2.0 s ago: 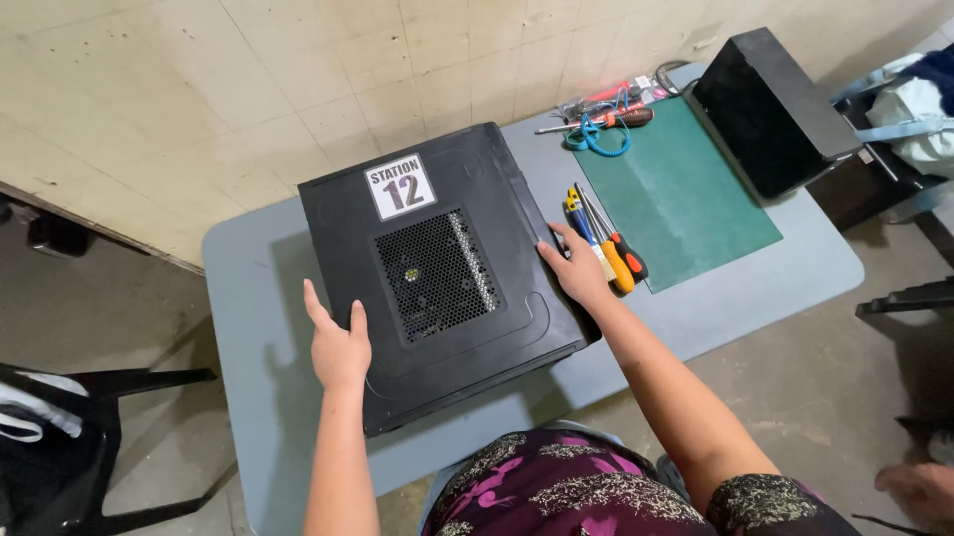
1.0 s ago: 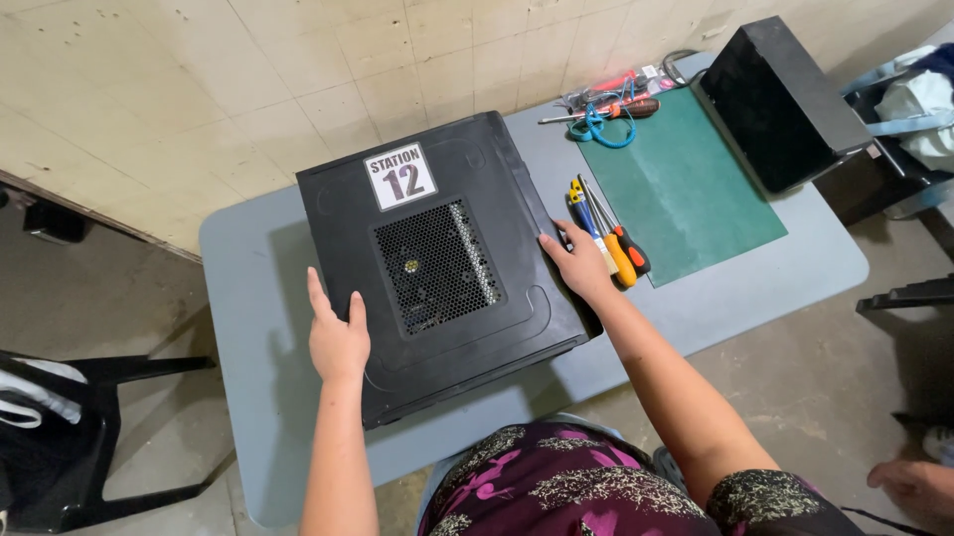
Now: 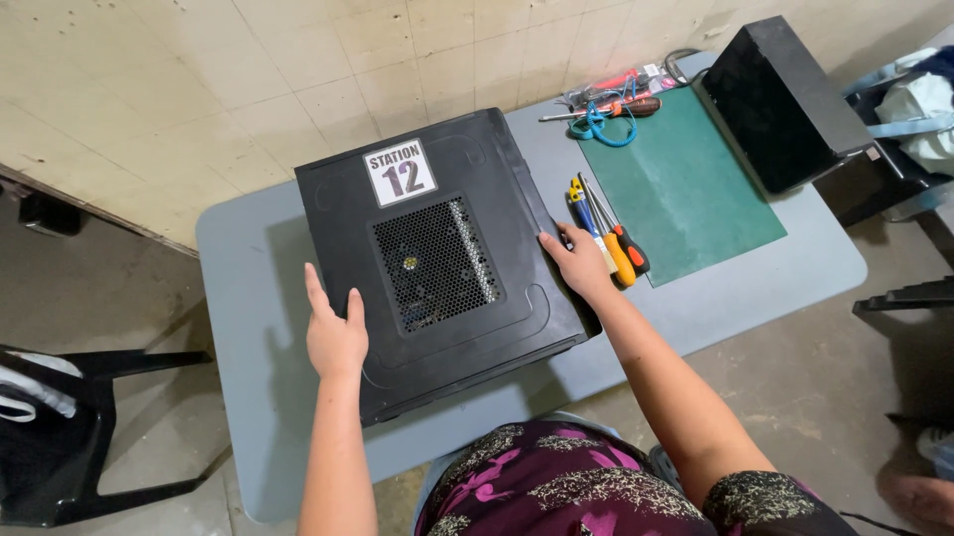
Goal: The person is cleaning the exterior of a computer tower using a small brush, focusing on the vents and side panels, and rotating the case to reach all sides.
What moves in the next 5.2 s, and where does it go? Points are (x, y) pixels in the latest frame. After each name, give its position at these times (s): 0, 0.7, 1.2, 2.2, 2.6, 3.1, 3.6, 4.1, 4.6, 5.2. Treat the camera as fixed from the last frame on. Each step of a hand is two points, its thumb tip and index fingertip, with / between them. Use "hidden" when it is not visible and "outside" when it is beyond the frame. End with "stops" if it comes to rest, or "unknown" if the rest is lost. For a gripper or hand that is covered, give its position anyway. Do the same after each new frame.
blue paintbrush with yellow tip: (589, 219) (589, 219) (589, 219) (591, 219) (584, 216) (584, 216) (593, 189) (586, 195) stops
orange-handled screwdriver: (614, 246) (614, 246) (605, 235) (610, 237) (607, 232) (599, 220) (601, 218) (603, 215) (614, 242) (614, 242)
red and black screwdriver: (625, 238) (625, 238) (617, 232) (620, 232) (618, 230) (621, 232) (615, 220) (609, 208) (622, 231) (619, 225)
left hand: (351, 292)/(308, 267) (351, 293)/(323, 271) stops
right hand: (543, 233)/(557, 228) (542, 232)/(558, 225) (587, 251)/(596, 245) (602, 260)/(616, 256) (594, 254)/(613, 249) (582, 248)/(604, 234) (584, 212)/(605, 214) (589, 209)/(606, 208) (620, 243)/(629, 236) (617, 229)/(633, 219)

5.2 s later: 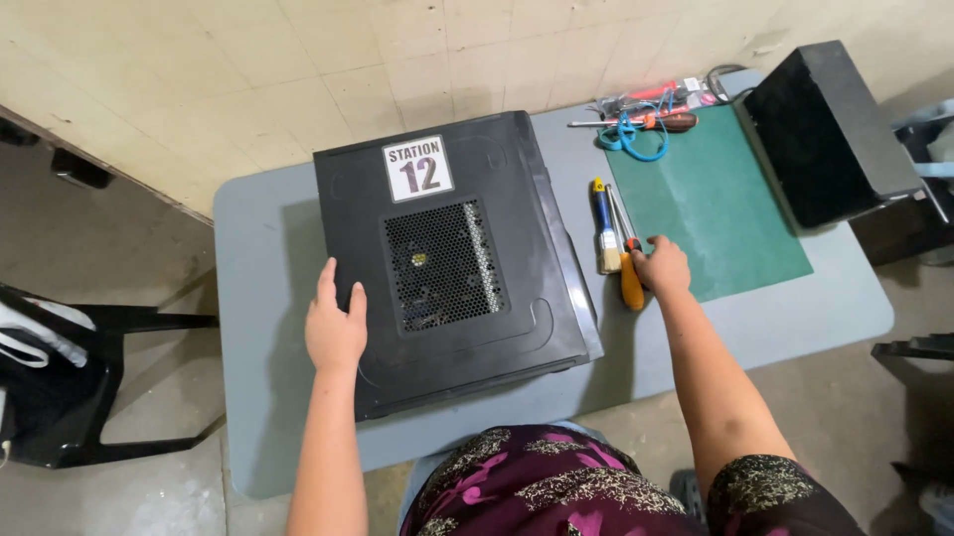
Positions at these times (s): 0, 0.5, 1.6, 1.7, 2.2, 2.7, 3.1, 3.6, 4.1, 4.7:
blue paintbrush with yellow tip: (605, 225) (605, 225) (605, 225) (605, 225) (632, 207) (686, 157) (680, 145) (717, 190) (791, 263) (821, 279)
orange-handled screwdriver: (628, 264) (608, 262) stops
red and black screwdriver: (635, 247) (614, 249) (620, 252) stops
left hand: (356, 287)/(330, 263) (347, 292)/(328, 273) (354, 299)/(331, 277) (369, 307)/(346, 286) (598, 303)/(586, 288) (623, 301)/(619, 290) (620, 306)/(616, 295) (613, 306)/(608, 297) (635, 305)/(632, 294) (689, 309)/(686, 295)
right hand: (632, 251)/(651, 242) (599, 273)/(625, 254) (615, 281)/(626, 257) (636, 279)/(641, 263) (625, 221)/(596, 208) (667, 183)/(662, 170) (641, 146)/(645, 150) (669, 204)/(667, 207) (726, 294)/(715, 287) (781, 315)/(777, 310)

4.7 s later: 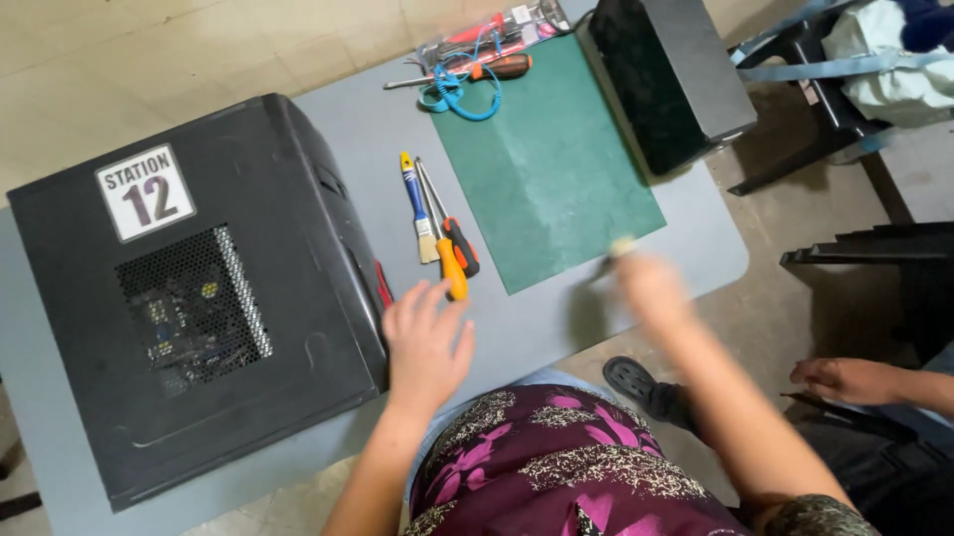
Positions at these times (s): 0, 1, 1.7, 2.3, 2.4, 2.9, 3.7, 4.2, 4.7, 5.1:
blue paintbrush with yellow tip: (622, 259) (784, 262) (824, 261) (739, 231) (696, 243) (777, 188) (588, 20) (727, 264) (599, 40) (671, 192)
left hand: (469, 322)/(466, 306) (475, 333)/(472, 315) (470, 322)/(467, 303) (469, 316)/(466, 299) (470, 318)/(465, 301) (474, 325)/(470, 308) (473, 323)/(470, 309) (485, 314)/(483, 301) (493, 310)/(492, 295) (482, 325)/(480, 311)
right hand: (628, 278)/(625, 273) (774, 266)/(789, 263) (816, 282)/(825, 272) (758, 241)/(751, 230) (713, 249)/(701, 240) (776, 202)/(783, 188) (581, 29)/(586, 24) (687, 251)/(709, 256) (595, 48)/(597, 37) (664, 207)/(676, 205)

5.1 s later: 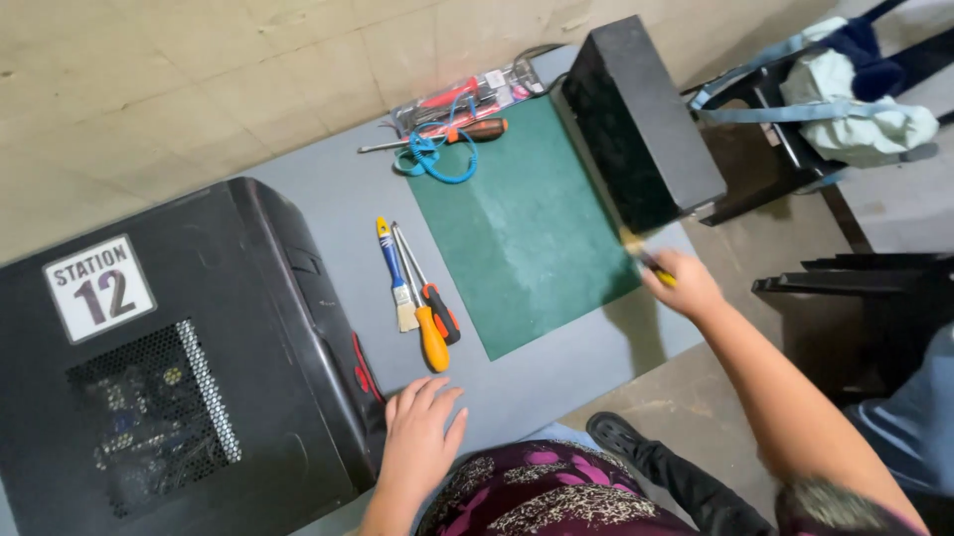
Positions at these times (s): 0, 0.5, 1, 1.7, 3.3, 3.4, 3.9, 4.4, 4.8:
blue paintbrush with yellow tip: (647, 259) (649, 275) (666, 269) (748, 290) (648, 369) (656, 378) (566, 395) outside (625, 423)
left hand: (464, 412)/(461, 393) (489, 413)/(487, 395) (486, 419)/(483, 400) (491, 422)/(487, 401) outside/(376, 526) outside outside outside outside
right hand: (641, 273)/(652, 269) (662, 297)/(654, 278) (686, 298)/(670, 272) (731, 291)/(736, 289) (651, 384)/(644, 377) (643, 387)/(642, 377) (570, 418)/(557, 404) outside (608, 436)/(607, 427)

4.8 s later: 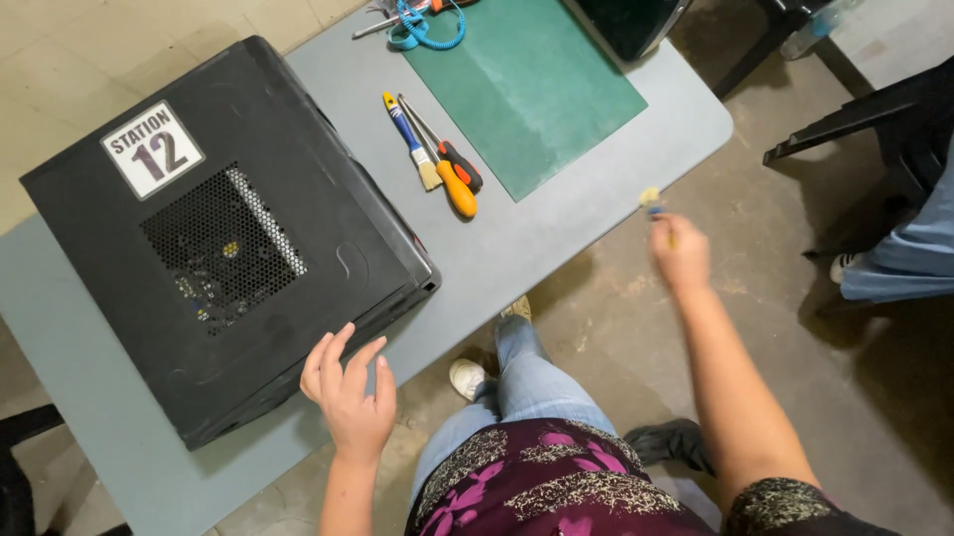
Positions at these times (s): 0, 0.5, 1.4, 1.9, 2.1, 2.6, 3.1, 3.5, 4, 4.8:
blue paintbrush with yellow tip: (660, 217) (609, 234) (722, 110) (652, 124) (705, 73) (440, 70) (402, 122) (433, 195) (426, 181) (451, 128)
blue paintbrush with yellow tip: (411, 141) (411, 141) (411, 141) (404, 139) (407, 137) (395, 130) (366, 193) (361, 171) (362, 164) (373, 169)
orange-handled screwdriver: (446, 171) (446, 171) (446, 171) (437, 170) (436, 175) (431, 191) (432, 241) (420, 223) (422, 218) (434, 228)
red and black screwdriver: (452, 155) (452, 155) (452, 155) (445, 158) (441, 161) (420, 172) (404, 238) (389, 222) (389, 218) (403, 225)
left hand: (377, 357)/(383, 342) (390, 353)/(397, 340) (499, 205)/(498, 184) (463, 155)/(406, 157) (453, 156)/(408, 165) (431, 160)/(420, 160) (414, 226)/(402, 209) (399, 209)/(401, 194) (401, 208)/(403, 190) (421, 208)/(411, 191)
right hand: (647, 233)/(644, 231) (614, 254)/(610, 253) (710, 127)/(712, 125) (671, 118)/(664, 113) (704, 78)/(702, 78) (446, 73)/(441, 68) (425, 116)/(418, 118) (445, 187)/(435, 193) (443, 164)/(427, 169) (483, 125)/(480, 122)

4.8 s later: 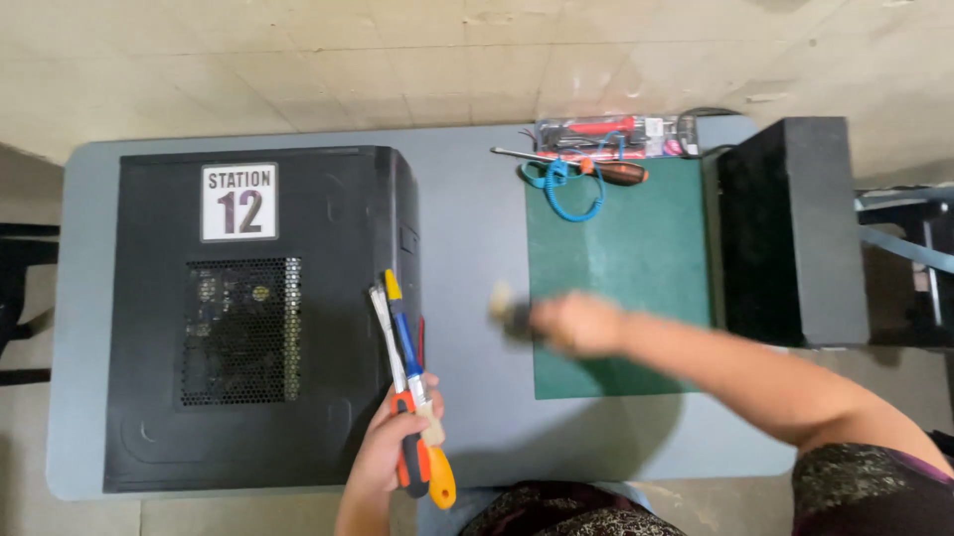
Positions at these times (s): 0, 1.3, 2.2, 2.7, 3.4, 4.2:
blue paintbrush with yellow tip: (520, 316) (607, 493) (575, 388) (565, 363) (472, 276) (538, 278)
blue paintbrush with yellow tip: (411, 357) (509, 260) (520, 261) stops
orange-handled screwdriver: (431, 444) (520, 328) (520, 325) (531, 333) (531, 333) (450, 319)
red and black screwdriver: (407, 418) (540, 294) (546, 298) (536, 295) stops
left hand: (431, 418)/(437, 384) (521, 279)/(502, 279) (531, 347)/(508, 338) (524, 375)/(507, 349) (336, 418)/(316, 403) (484, 364)/(478, 333)
right hand: (550, 334)/(550, 329) (617, 502)/(615, 499) (567, 374)/(558, 321) (563, 340)/(564, 341) (484, 257)/(483, 265) (551, 285)/(545, 274)

